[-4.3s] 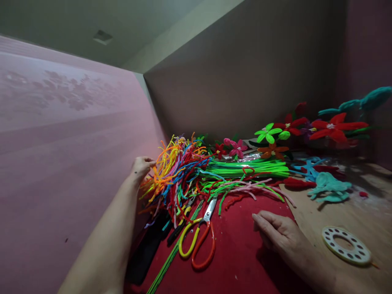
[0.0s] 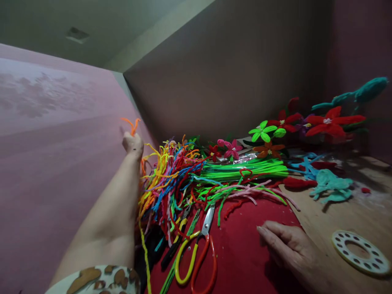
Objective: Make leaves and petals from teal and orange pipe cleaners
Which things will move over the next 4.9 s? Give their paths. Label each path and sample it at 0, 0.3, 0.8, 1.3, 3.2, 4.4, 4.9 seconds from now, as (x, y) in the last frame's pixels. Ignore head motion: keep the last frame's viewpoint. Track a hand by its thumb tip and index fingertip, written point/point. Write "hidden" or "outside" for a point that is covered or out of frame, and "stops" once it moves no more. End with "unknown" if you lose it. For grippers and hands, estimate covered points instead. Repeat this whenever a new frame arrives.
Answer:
pair of orange pipe cleaners: hidden (141, 108) (240, 187) (280, 218) (286, 233) (286, 243) (285, 238)
neon yellow pipe cleaners: (143, 241) (143, 241) (143, 241) (143, 241) (152, 158) (147, 143) (144, 146)
right hand: (259, 229)/(272, 250) (261, 229)/(274, 252) (265, 223)/(251, 224) (276, 197)/(266, 196) (269, 206)/(261, 209) (269, 209)/(260, 208) (267, 209)/(261, 210)

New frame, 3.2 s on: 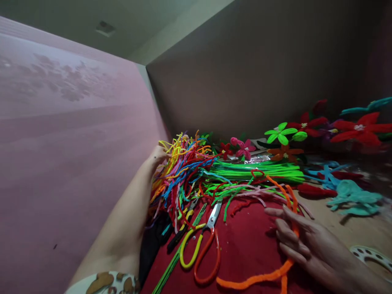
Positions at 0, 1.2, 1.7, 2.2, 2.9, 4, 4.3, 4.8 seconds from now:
pair of orange pipe cleaners: (295, 237) (295, 247) (294, 241) (294, 241) (292, 241) (291, 238) (288, 238) (290, 248)
neon yellow pipe cleaners: (165, 149) (164, 134) (160, 136) (157, 138) (140, 136) (152, 130) (155, 129) (210, 164)
left hand: (174, 155)/(171, 156) (164, 136)/(162, 135) unknown
right hand: (279, 208)/(270, 210) (278, 211)/(269, 209) (277, 211)/(270, 211) (277, 211)/(270, 212) (277, 212)/(270, 211) (279, 210)/(272, 209) (280, 210)/(274, 206) (275, 203)/(275, 186)

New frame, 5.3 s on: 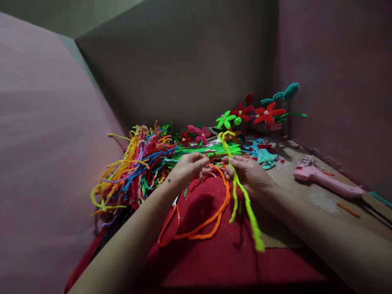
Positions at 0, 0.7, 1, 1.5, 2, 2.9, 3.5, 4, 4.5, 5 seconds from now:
pair of orange pipe cleaners: (224, 207) (191, 202) (130, 148) (131, 135) (210, 187) (215, 202) stops
neon yellow pipe cleaners: (235, 178) (240, 177) (235, 179) (232, 184) (239, 185) (235, 187) (233, 186) (233, 186) (233, 186) (235, 183)
left hand: (216, 163)/(214, 167) (189, 201)/(189, 207) (131, 157)/(126, 161) (132, 142)/(129, 142) (206, 202)/(207, 201) unknown
right hand: (227, 160)/(223, 162) (232, 160)/(231, 158) (226, 166)/(225, 164) (222, 170)/(220, 171) (228, 164)/(224, 167) (225, 172)/(221, 174) (224, 172)/(221, 174) (224, 172)/(220, 173) (224, 172)/(220, 172) (226, 169)/(222, 170)

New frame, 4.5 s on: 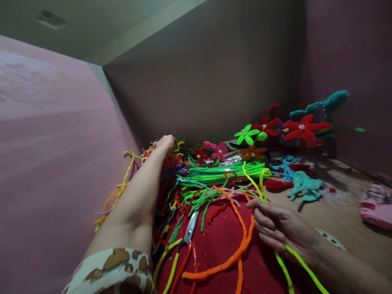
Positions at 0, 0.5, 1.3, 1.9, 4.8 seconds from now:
neon yellow pipe cleaners: (272, 227) (275, 224) (280, 222) (273, 221) (271, 232)
single orange pipe cleaner: hidden (160, 88) (241, 219) stops
left hand: (175, 142)/(175, 141) (169, 79)/(169, 83) (186, 151)/(188, 151) (167, 134)/(165, 134) (148, 185)/(145, 178)
right hand: (254, 204)/(250, 205) (258, 200)/(254, 202) (262, 196)/(261, 197) (258, 198)/(255, 200) (259, 207)/(251, 208)

